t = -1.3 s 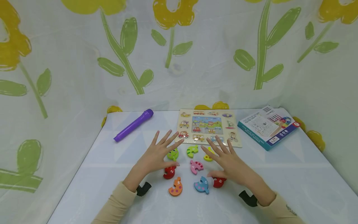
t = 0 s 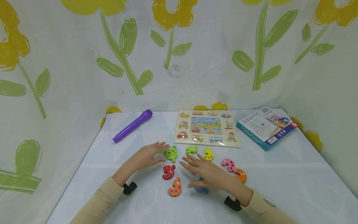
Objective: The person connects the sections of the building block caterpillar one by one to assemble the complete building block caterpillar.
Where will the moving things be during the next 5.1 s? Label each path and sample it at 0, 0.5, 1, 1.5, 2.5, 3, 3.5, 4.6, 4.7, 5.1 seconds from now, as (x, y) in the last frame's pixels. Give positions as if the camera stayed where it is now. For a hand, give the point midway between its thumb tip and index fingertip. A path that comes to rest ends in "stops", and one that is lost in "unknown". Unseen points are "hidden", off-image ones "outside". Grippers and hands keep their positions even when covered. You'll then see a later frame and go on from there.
green caterpillar head block: (172, 154) (172, 154) (172, 153) (172, 153) (173, 153) (172, 153) (169, 154) (166, 158) stops
red caterpillar block number 2: (168, 172) (168, 172) (168, 172) (168, 172) (170, 172) (173, 168) (178, 164) (175, 164) stops
right hand: (183, 175) (180, 175) (177, 171) (170, 172) (169, 175) (173, 170) (177, 166) (175, 166) stops

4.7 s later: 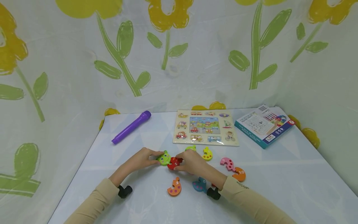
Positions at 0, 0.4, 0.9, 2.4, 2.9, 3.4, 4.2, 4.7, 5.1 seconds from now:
left hand: (161, 160) (161, 160) (161, 160) (162, 160) (164, 160) (166, 159) stops
right hand: (173, 166) (173, 166) (173, 167) (176, 168) (179, 172) (178, 182) (174, 189) stops

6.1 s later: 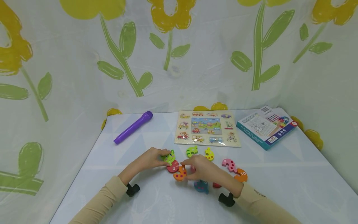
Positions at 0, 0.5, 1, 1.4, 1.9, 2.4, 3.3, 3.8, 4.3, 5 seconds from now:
right hand: (181, 173) (181, 170) (181, 169) (181, 169) (180, 169) (183, 169) (193, 167) (196, 168) (200, 170) (195, 170)

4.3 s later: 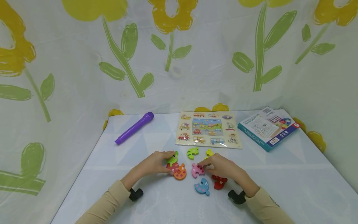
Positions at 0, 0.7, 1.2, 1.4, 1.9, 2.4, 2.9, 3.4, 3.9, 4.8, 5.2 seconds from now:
pink dotted caterpillar block: (197, 170) (198, 171) (197, 170) (196, 169) (193, 168) (190, 166) (185, 165) (182, 165) stops
right hand: (200, 171) (196, 171) (195, 172) (194, 171) (192, 169) (189, 167) (185, 166) (182, 166) (183, 168) stops

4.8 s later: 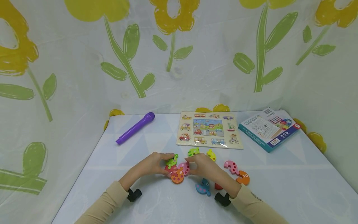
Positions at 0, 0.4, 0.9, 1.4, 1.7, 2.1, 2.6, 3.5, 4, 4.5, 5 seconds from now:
right hand: (185, 169) (187, 168) (192, 165) (196, 161) (197, 158) (198, 156) (196, 156) (198, 160) (200, 165) (195, 161) (191, 159)

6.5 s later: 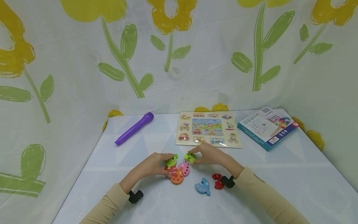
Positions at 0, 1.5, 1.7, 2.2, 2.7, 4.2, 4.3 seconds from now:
right hand: (189, 161) (188, 163) (191, 163) (195, 167) (201, 177) (201, 187) (201, 186)

